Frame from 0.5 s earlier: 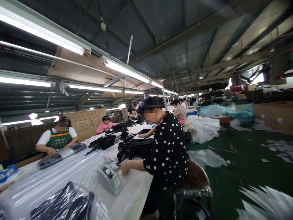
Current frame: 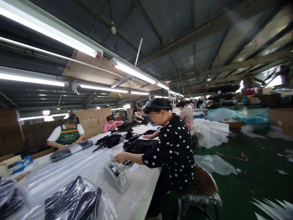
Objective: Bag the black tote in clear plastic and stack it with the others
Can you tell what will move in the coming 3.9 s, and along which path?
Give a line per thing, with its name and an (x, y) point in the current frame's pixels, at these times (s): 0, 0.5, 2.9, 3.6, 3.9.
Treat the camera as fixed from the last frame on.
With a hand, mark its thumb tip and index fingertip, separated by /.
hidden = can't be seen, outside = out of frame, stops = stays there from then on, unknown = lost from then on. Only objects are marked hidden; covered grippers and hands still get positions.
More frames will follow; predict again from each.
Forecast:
black tote in clear plastic bag: (71, 203) (71, 203) outside outside outside

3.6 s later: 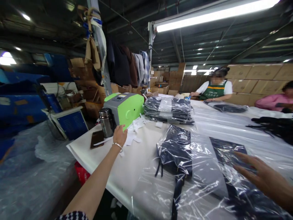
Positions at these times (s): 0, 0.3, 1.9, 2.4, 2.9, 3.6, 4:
black tote in clear plastic bag: (201, 165) (201, 165) (215, 186) (211, 183) (215, 185) (208, 175) (207, 172)
left hand: (128, 130)/(127, 127) (153, 145)/(151, 137) (137, 213)/(133, 215) outside (152, 170)/(148, 162) (165, 159)/(159, 163) (176, 172)/(172, 175)
right hand: (228, 161)/(227, 150) outside/(277, 198) unknown

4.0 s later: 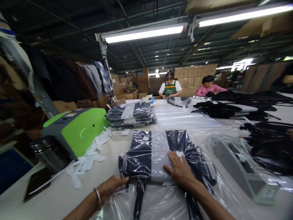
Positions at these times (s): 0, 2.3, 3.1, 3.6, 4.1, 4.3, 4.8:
black tote in clear plastic bag: (160, 164) (157, 152) (162, 160) (163, 166) (159, 168) stops
left hand: (130, 180)/(131, 183) (189, 153)/(183, 155) unknown

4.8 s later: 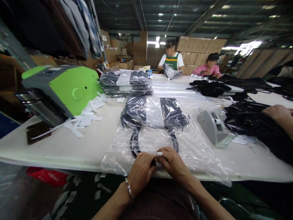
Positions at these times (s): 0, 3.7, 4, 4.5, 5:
left hand: (154, 166)/(158, 159) (124, 121)/(123, 119) (141, 101)/(137, 97) (138, 103)/(133, 99) (140, 101)/(134, 99)
right hand: (158, 157)/(155, 158) (163, 106)/(166, 99) (156, 102)/(159, 99) (164, 101)/(168, 99) (169, 102)/(174, 99)

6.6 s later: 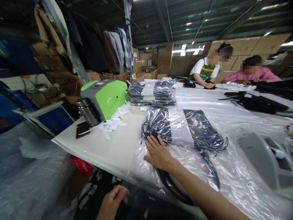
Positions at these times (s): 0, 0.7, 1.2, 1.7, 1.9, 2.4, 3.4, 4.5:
left hand: (126, 187)/(127, 196) (158, 136)/(156, 129) (154, 142)/(152, 139) (144, 138)/(141, 141) (145, 137)/(140, 142) (172, 144)/(173, 141) (171, 149)/(176, 143) (171, 150)/(176, 145)
right hand: (143, 156)/(145, 140) (170, 141)/(169, 141) (175, 133)/(175, 137) (174, 137)/(174, 140) (173, 135)/(172, 138) (175, 137)/(174, 136) outside (198, 146)/(195, 139)

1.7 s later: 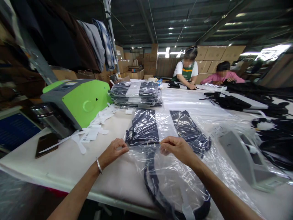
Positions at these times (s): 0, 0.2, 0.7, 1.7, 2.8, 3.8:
left hand: (129, 148)/(126, 151) (130, 146)/(125, 152) (160, 152)/(161, 148) (160, 156)/(164, 148) (160, 158)/(164, 151) (160, 157)/(163, 152)
right hand: (162, 145)/(161, 148) (160, 141)/(160, 144) (163, 141)/(162, 141) (270, 161)/(267, 166) (187, 154)/(183, 144) (160, 142)/(167, 128)

